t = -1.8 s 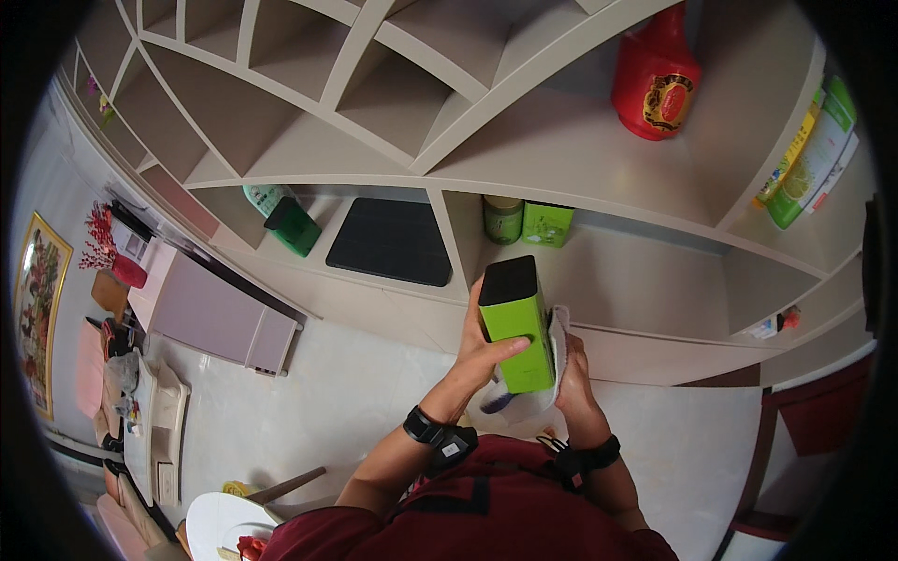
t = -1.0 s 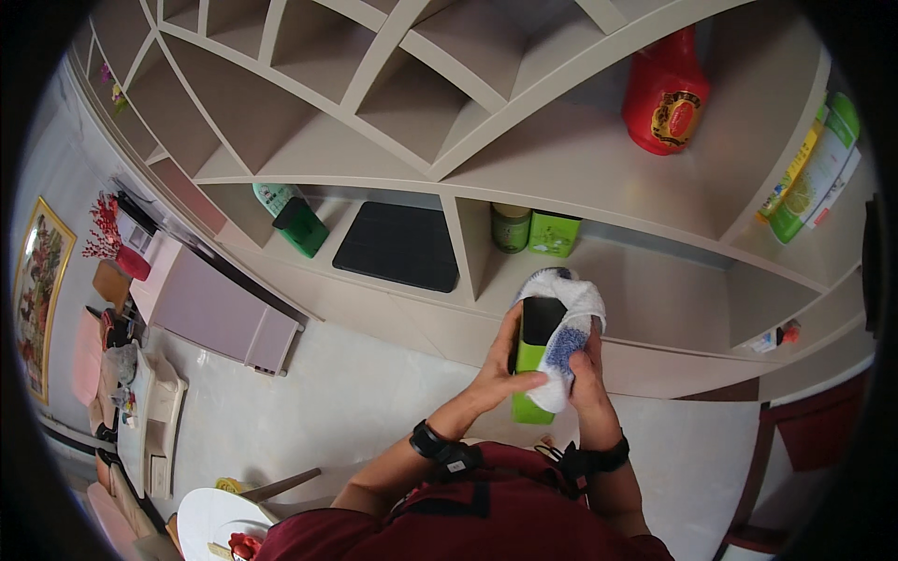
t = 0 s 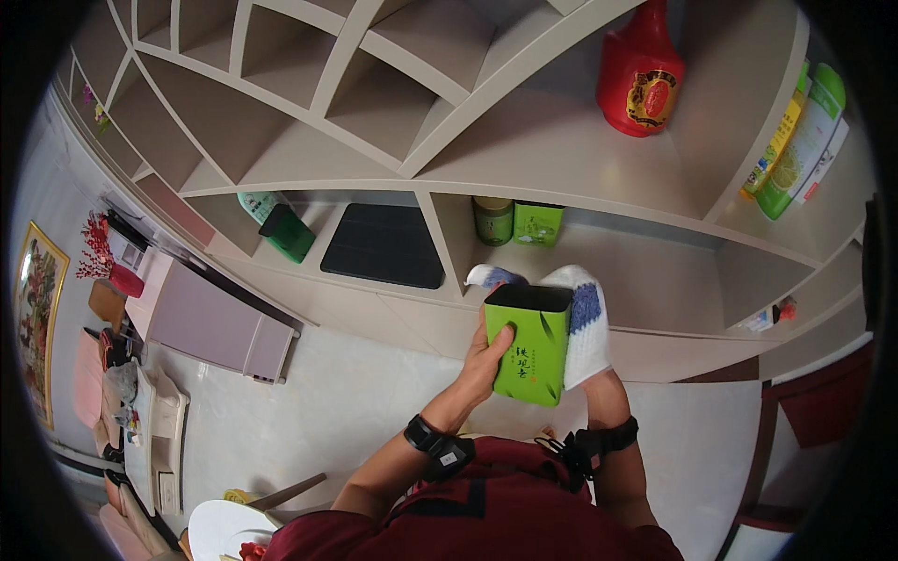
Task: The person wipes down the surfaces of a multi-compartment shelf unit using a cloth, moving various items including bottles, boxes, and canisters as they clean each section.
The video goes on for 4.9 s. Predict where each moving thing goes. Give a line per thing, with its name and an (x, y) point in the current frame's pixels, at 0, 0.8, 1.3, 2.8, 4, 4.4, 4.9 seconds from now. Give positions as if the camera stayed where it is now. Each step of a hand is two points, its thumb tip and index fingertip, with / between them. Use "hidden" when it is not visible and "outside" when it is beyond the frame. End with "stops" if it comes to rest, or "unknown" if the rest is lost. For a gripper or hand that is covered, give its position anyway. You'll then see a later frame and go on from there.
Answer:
light green tea tin with black lid: (529, 346) (580, 274) (597, 236) (581, 233) stops
dark green tea tin with black lid: (286, 233) (286, 233) (286, 233) (284, 231) (530, 303) (640, 338) (668, 317)
white and blue cloth: (581, 320) (612, 307) (604, 285) (637, 280) (641, 281) (572, 319) (643, 302)
left hand: (511, 328)/(508, 302) (578, 282)/(554, 229) (590, 238)/(587, 213) (308, 244)/(277, 243) (515, 350)/(492, 298) (564, 363)/(563, 325) (592, 353)/(574, 299)
right hand: (573, 322)/(554, 308) (597, 307)/(619, 279) (597, 250)/(617, 223) (653, 249)/(665, 237) (658, 310)/(648, 298) (597, 330)/(589, 302) (608, 343)/(624, 309)

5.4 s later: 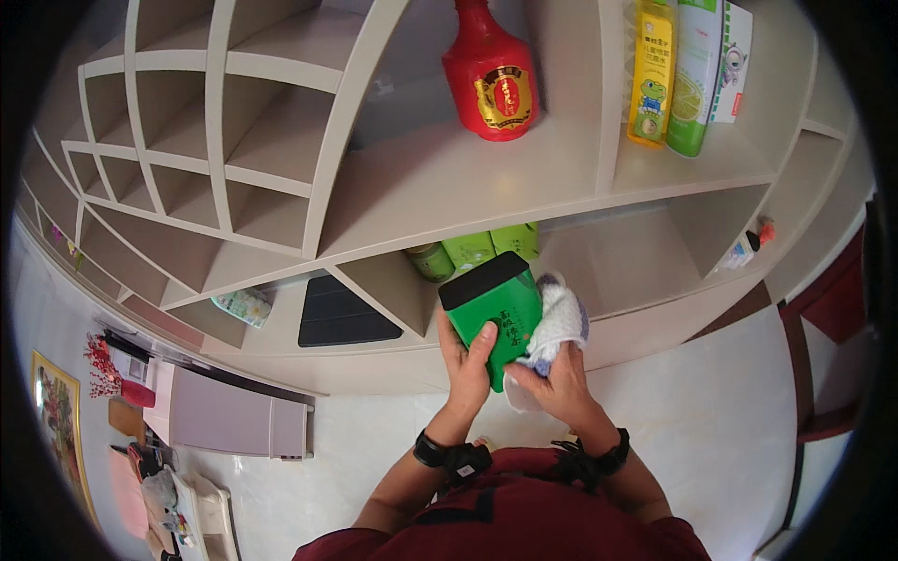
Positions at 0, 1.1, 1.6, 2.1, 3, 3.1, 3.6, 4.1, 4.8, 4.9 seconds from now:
dark green tea tin with black lid: (494, 314) (517, 349) (515, 327) (522, 348) (569, 319) (575, 312) (613, 299) (566, 239) (568, 248) (568, 248)
white and blue cloth: (556, 325) (562, 327) (571, 331) (580, 338) (592, 378) (603, 367) (636, 305) (594, 261) (604, 259) (616, 262)
left hand: (490, 323)/(468, 298) (503, 361)/(498, 310) (486, 336)/(476, 303) (493, 344)/(497, 314) (568, 340)/(537, 298) (575, 335)/(542, 296) (603, 313)/(576, 274) (569, 262)/(546, 250) (581, 264)/(574, 250) (580, 262)/(573, 248)
right hand: (508, 365)/(546, 312) (547, 331)/(525, 331) (541, 338)/(545, 323) (566, 309)/(550, 308) (597, 336)/(587, 338) (609, 334)/(604, 334) (618, 319)/(616, 284) (579, 245)/(583, 234) (609, 231)/(608, 216) (622, 226)/(623, 211)

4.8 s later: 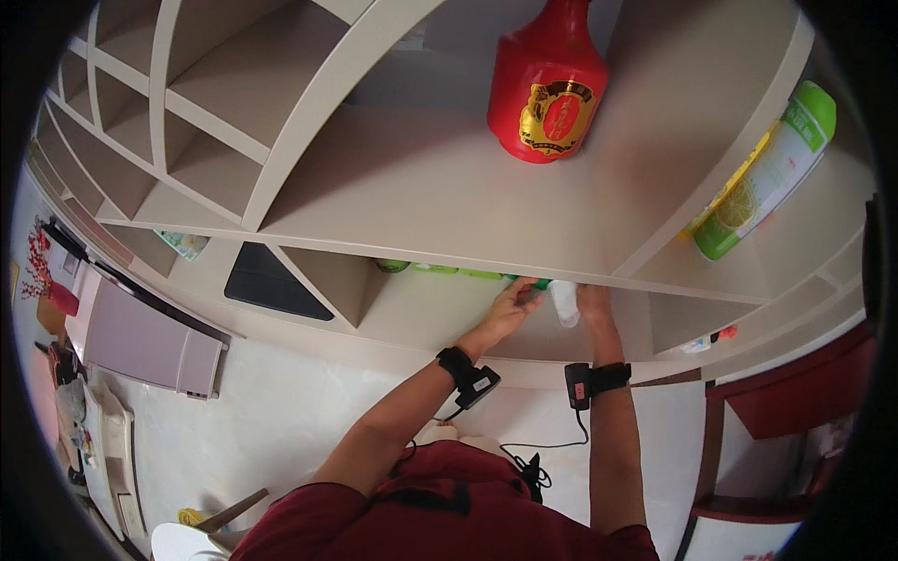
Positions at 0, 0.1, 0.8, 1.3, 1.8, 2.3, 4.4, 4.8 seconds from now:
white and blue cloth: (564, 302) (575, 308) (563, 322) (559, 317) (581, 314) (590, 330) (619, 394) (655, 352)
yellow spray bottle with green cap: (737, 180) (737, 180) (737, 180) (737, 180) (737, 180) (737, 180) (677, 430) (684, 407)
left hand: (542, 301)/(539, 283) (541, 299)/(538, 281) (466, 282)/(445, 268) (433, 278)/(407, 271) (454, 305)/(436, 288) (614, 374)/(594, 340) (609, 432)/(605, 397) (610, 425)/(607, 392)
right hand: (580, 276)/(583, 261) (595, 276)/(601, 261) (561, 282)/(570, 275) (554, 288)/(561, 275) (589, 302)/(592, 287) (604, 336)/(594, 332) (646, 369)/(636, 353) (674, 336)/(669, 327)

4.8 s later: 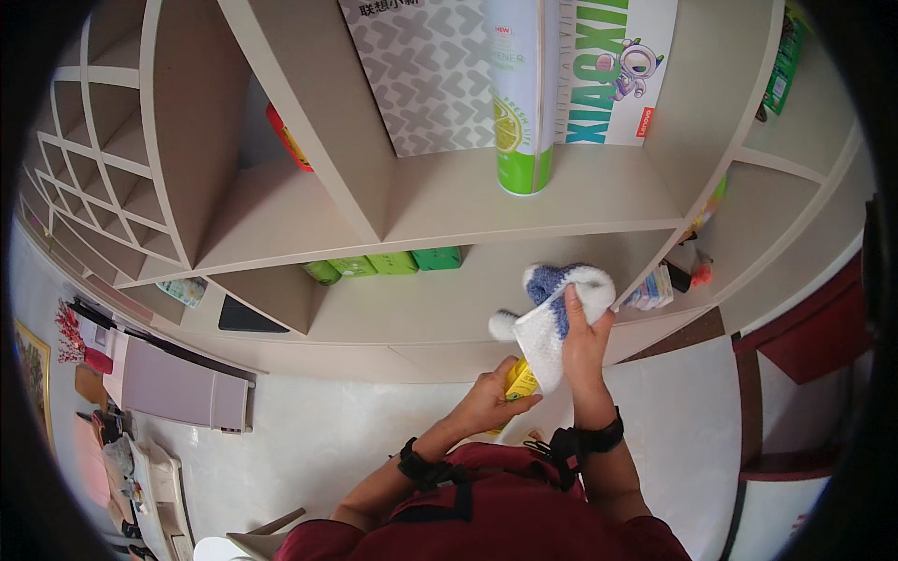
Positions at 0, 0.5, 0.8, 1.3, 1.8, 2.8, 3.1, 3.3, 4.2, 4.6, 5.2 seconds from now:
white and blue cloth: (553, 311) (542, 328) (514, 350) (527, 349) (529, 352) (506, 384) (506, 389) (490, 396) (517, 394) (547, 374) (572, 354)
yellow spray bottle with green cap: (530, 367) (539, 366) (528, 328) (539, 344) (552, 321) (487, 361) (492, 366) (486, 359) (504, 340) (512, 296) (516, 260)
left hand: (536, 398)/(530, 363) (543, 400)/(544, 365) (533, 380)/(531, 347) (528, 399)/(536, 361) (508, 375)/(512, 353) (492, 309)/(506, 323) (496, 317)/(506, 333) (490, 310)/(501, 330) (516, 323)/(500, 296) (522, 272)/(518, 247) (505, 226)/(500, 213)
right hand: (569, 289)/(570, 281) (578, 315)/(562, 298) (522, 338)/(527, 314) (544, 341)/(535, 315) (526, 344)/(531, 317) (495, 394)/(482, 360) (511, 341)/(483, 346) (495, 366)/(477, 346) (540, 342)/(511, 346) (553, 334)/(549, 339) (576, 334)/(577, 330)

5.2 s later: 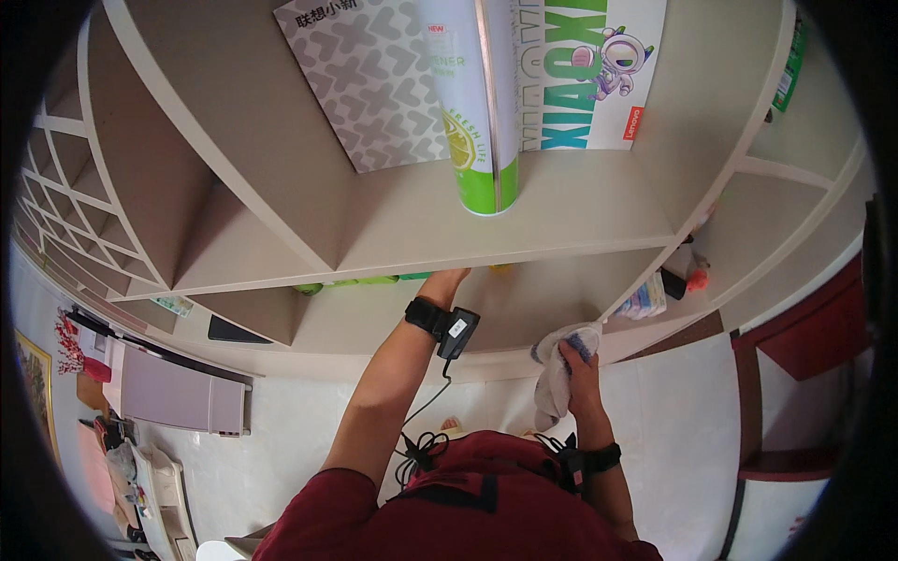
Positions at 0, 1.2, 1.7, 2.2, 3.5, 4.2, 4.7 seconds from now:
white and blue cloth: (558, 365) (560, 336) (570, 321) (586, 337) (537, 333) (523, 368) (494, 390)
white and green aerosol can: (477, 95) (477, 95) (481, 50) (601, 314) (530, 348) (538, 338) (478, 373)
left hand: (489, 232)/(484, 218) (520, 307)/(512, 281) (534, 136)/(466, 96) (567, 396)/(551, 340) (516, 419)/(516, 369) (502, 398)/(500, 368) (497, 340)/(492, 319)
right hand: (563, 344)/(565, 340) (567, 327)/(570, 304) (585, 349)/(582, 309) (568, 353)/(578, 328) (549, 335)/(553, 303) (514, 366)/(531, 316) (467, 406)/(469, 357)

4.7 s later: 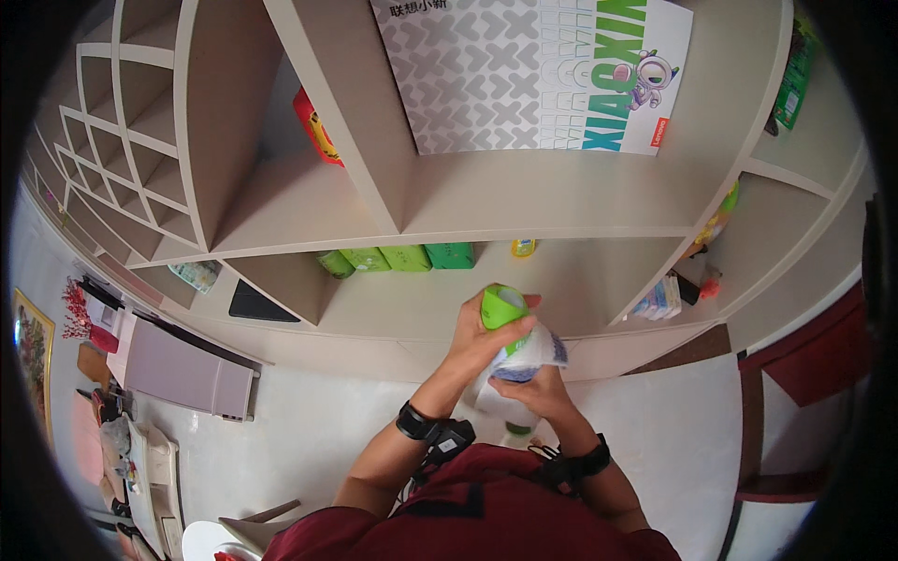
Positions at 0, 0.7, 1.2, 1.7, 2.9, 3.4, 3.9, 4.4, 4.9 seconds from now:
white and blue cloth: (522, 373) (517, 405) (526, 410) (530, 394) (590, 277) (582, 305) (582, 313) (573, 325) (585, 346)
white and green aerosol can: (512, 351) (487, 333) (514, 371) (513, 355) hidden hidden hidden hidden hidden
left hand: (532, 318)/(527, 302) (480, 310)/(483, 274) (556, 374)/(547, 332) (551, 348)/(543, 308) (578, 256)/(567, 242) (563, 254)/(563, 242) (567, 256)/(566, 246) (510, 252)/(507, 246) (535, 252)/(532, 242)
right hand: (496, 387)/(499, 341) (542, 372)/(527, 358) (547, 363)/(540, 364) (550, 359)/(542, 357) (552, 275)/(558, 264) (569, 317)/(565, 304) (568, 321)/(570, 311) (577, 325)/(578, 325) (596, 351)/(601, 342)

